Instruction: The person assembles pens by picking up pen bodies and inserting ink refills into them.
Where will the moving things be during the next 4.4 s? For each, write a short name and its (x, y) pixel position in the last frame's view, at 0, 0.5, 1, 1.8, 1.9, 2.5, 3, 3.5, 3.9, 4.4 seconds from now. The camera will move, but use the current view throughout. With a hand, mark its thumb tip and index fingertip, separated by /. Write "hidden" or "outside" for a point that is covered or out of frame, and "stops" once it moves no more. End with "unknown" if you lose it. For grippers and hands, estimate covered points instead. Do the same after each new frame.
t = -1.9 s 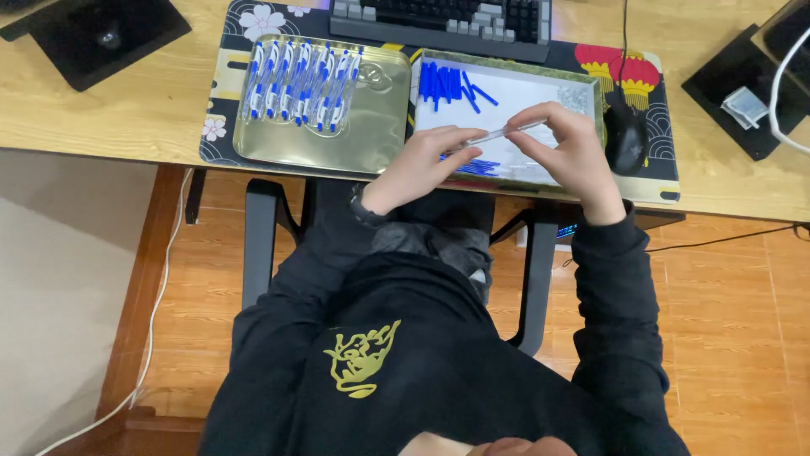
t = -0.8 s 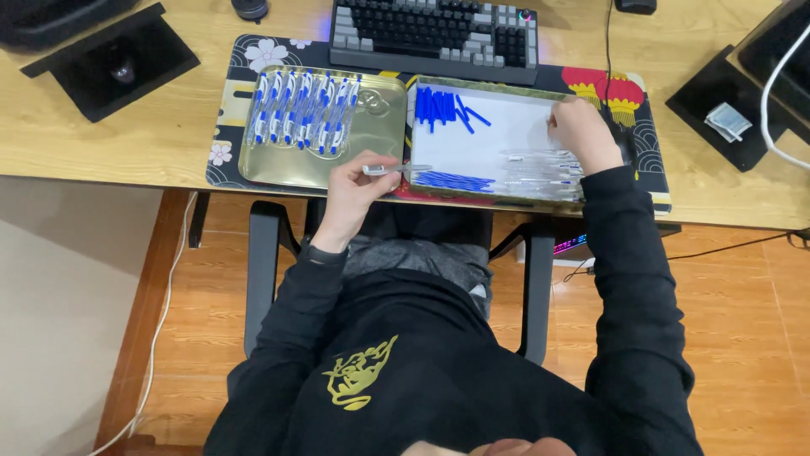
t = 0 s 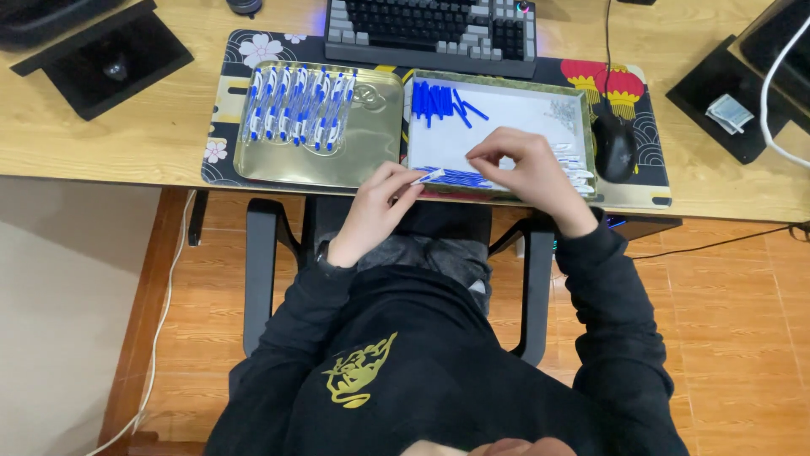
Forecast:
clear pen body with white clip: (415, 182) (417, 183) (414, 182) (362, 151) (366, 151) (363, 155) (371, 173) (374, 185) (377, 184) (385, 184)
thin blue ink refill: hidden hidden hidden hidden hidden hidden (447, 157) (449, 159) (441, 160) (429, 165)
left hand: (419, 187)/(425, 175) (418, 191)/(424, 176) (417, 187)/(423, 174) (367, 159)/(367, 143) (370, 159)/(370, 144) (369, 158)/(368, 148) (384, 173)/(395, 155) (397, 177)/(405, 170) (399, 179)/(407, 171) (404, 184)/(410, 170)
right hand: (472, 162)/(463, 156) (451, 178)/(443, 174) (438, 178)/(435, 175) (459, 127)/(461, 127) (449, 163)/(451, 157) (451, 175)/(455, 174) (459, 156)/(450, 152) (452, 156)/(437, 159) (444, 152)/(427, 162) (434, 163)/(417, 164)

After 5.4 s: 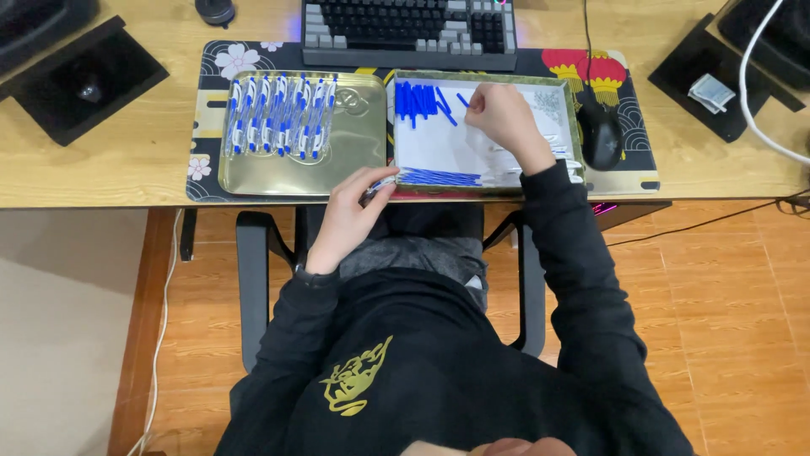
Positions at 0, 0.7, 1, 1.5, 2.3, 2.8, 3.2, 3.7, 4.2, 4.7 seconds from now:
clear pen body with white clip: (377, 187) (412, 219) (408, 218) (402, 214) (405, 217) (406, 216) (415, 216) (418, 208) (425, 213) (428, 207)
blue pen plunger: (464, 103) (453, 202) (447, 206) (439, 204) (436, 210) (435, 207) (436, 212) (445, 206) (448, 213) (453, 206)
left hand: (392, 187)/(400, 170) (435, 218)/(440, 211) (433, 213)/(439, 205) (426, 213)/(429, 204) (424, 215)/(427, 206) (425, 213)/(427, 205) (429, 217)/(431, 208) (424, 213)/(428, 190) (430, 216)/(432, 205) (426, 211)/(426, 202)
right hand: (474, 113)/(474, 116) (451, 202)/(450, 196) (447, 204)/(443, 199) (455, 201)/(452, 189) (454, 205)/(452, 202) (452, 205)/(450, 199) (447, 211)/(442, 209) (449, 207)/(448, 201) (451, 211)/(440, 202) (468, 197)/(437, 192)

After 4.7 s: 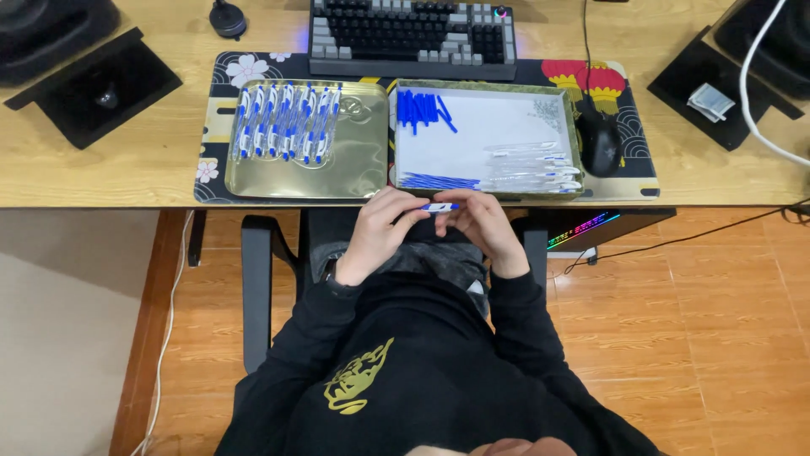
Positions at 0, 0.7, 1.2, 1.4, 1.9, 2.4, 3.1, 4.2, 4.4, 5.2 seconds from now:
clear pen body with white clip: (430, 208) (437, 214) (436, 213) (437, 213) (427, 203) (294, 117) hidden hidden hidden hidden
clear pen body with white clip: hidden hidden hidden hidden hidden hidden hidden (533, 139) (492, 122) (359, 141)
left hand: (428, 211)/(428, 202) (431, 220)/(435, 208) (429, 215)/(432, 206) (431, 219)/(433, 206) (418, 207)/(425, 198) (296, 118)/(295, 104) (316, 142)/(321, 136) (333, 162)/(342, 154) (367, 173)/(375, 164) (339, 169)/(345, 158)
right hand: (470, 200)/(439, 194) (460, 204)/(443, 209) (475, 198)/(432, 200) (466, 198)/(435, 205) (488, 192)/(447, 183) (497, 193)/(469, 191) (506, 141)/(506, 134) (523, 146)/(524, 138) (493, 135)/(489, 124) (521, 112)/(523, 109)

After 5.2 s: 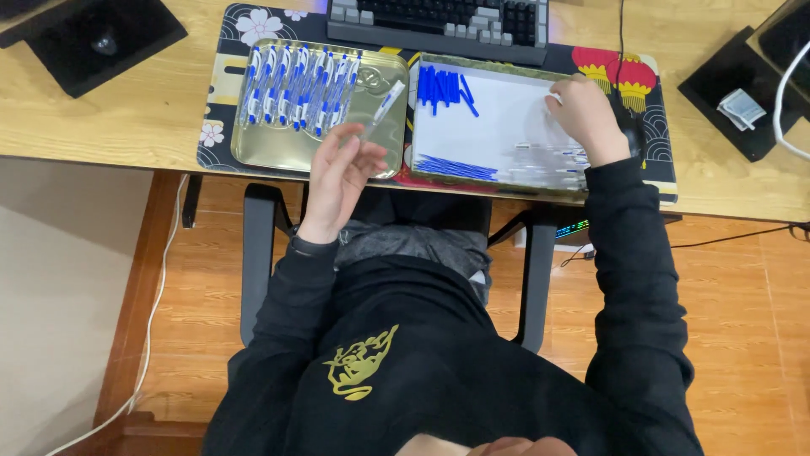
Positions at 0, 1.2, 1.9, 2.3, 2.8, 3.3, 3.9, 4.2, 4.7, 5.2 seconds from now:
clear pen body with white clip: (381, 113) (408, 163) (413, 170) (409, 171) (407, 167) (398, 146) (395, 144) (394, 147) (404, 159) (408, 164)
left hand: (358, 141)/(365, 130) (406, 171)/(420, 156) (417, 175)/(425, 165) (417, 175)/(424, 164) (411, 172)/(420, 162) (398, 157)/(401, 138) (396, 156)/(398, 134) (400, 158)/(402, 142) (412, 168)/(411, 158) (415, 173)/(414, 169)
right hand: (550, 97)/(551, 94) (540, 97)/(534, 85) (460, 164)/(453, 163) (459, 156)/(451, 156) (455, 153)/(446, 153) (448, 135)/(445, 142) (448, 164)/(448, 160) (453, 152)/(451, 147) (448, 159)/(442, 153) (465, 139)/(454, 139)

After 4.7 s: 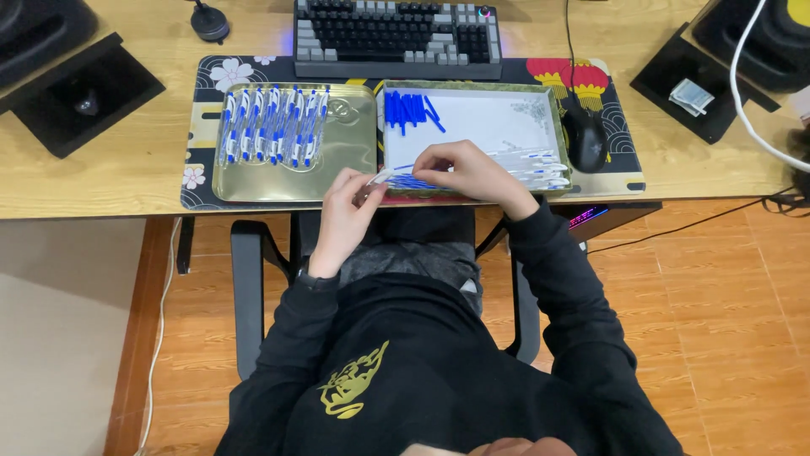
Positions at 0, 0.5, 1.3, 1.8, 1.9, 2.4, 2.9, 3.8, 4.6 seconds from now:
clear pen body with white clip: (376, 181) (380, 185) (379, 189) (380, 190) (379, 189) (366, 189) (361, 184) (371, 193) (365, 194)
thin blue ink refill: (423, 165) (421, 161) (433, 151) (430, 152) (430, 153) (385, 172) hidden hidden hidden
blue pen plunger: hidden hidden hidden hidden hidden hidden (427, 106) (407, 154) (389, 176)
right hand: (415, 176)/(409, 171) (428, 155)/(418, 156) (452, 135)/(443, 122) (448, 138)/(438, 126) (446, 138)/(438, 128) (414, 161)/(404, 146) (429, 130)/(428, 125) (411, 145)/(408, 135) (399, 172)/(394, 163)

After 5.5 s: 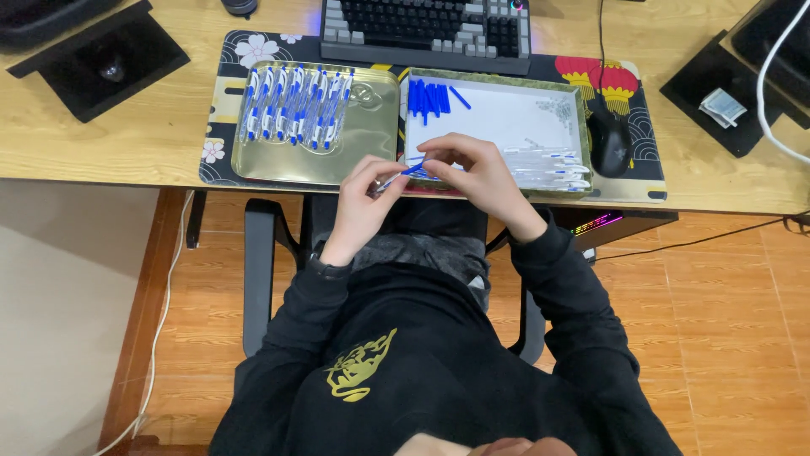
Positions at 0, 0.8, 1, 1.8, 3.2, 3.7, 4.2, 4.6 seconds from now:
clear pen body with white clip: (386, 184) (390, 183) (389, 185) (394, 180) (351, 136) (256, 78) (258, 79) (256, 89)
blue pen plunger: (414, 168) (406, 179) (405, 180) hidden (372, 119) hidden hidden hidden
left hand: (407, 178)/(407, 167) (409, 180)/(404, 156) (412, 185)/(407, 158) (396, 182)/(404, 172) (359, 148)/(364, 139) (281, 92)/(267, 69) (283, 95)/(275, 80) (308, 94)/(309, 86)
right hand: (425, 165)/(420, 152) (408, 181)/(407, 175) (411, 184)/(410, 178) (422, 179)/(415, 174) (466, 151)/(446, 151) (525, 144)/(522, 140) (528, 155)/(526, 151) (530, 155)/(528, 151)

